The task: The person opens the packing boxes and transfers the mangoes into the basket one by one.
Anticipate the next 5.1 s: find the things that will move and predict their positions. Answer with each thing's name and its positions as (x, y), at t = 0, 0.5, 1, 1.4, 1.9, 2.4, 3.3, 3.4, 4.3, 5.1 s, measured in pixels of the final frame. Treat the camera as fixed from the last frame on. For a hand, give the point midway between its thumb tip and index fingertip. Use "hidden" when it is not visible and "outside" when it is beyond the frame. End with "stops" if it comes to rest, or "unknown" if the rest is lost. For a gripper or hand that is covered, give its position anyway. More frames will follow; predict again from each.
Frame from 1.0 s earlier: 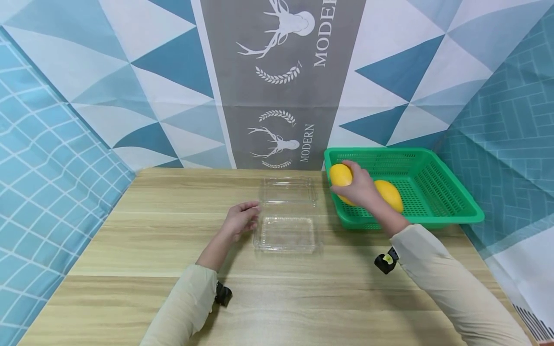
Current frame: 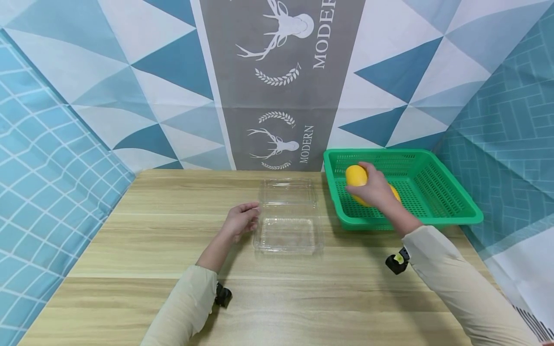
yellow mango: (359, 185) (367, 184) (374, 185) (381, 186) (386, 188) (393, 189) (403, 193) (405, 193) (414, 195) (416, 195)
right hand: (351, 174) (359, 174) (367, 175) (373, 176) (380, 177) (386, 179) (399, 182) (400, 183) (410, 185) (412, 185)

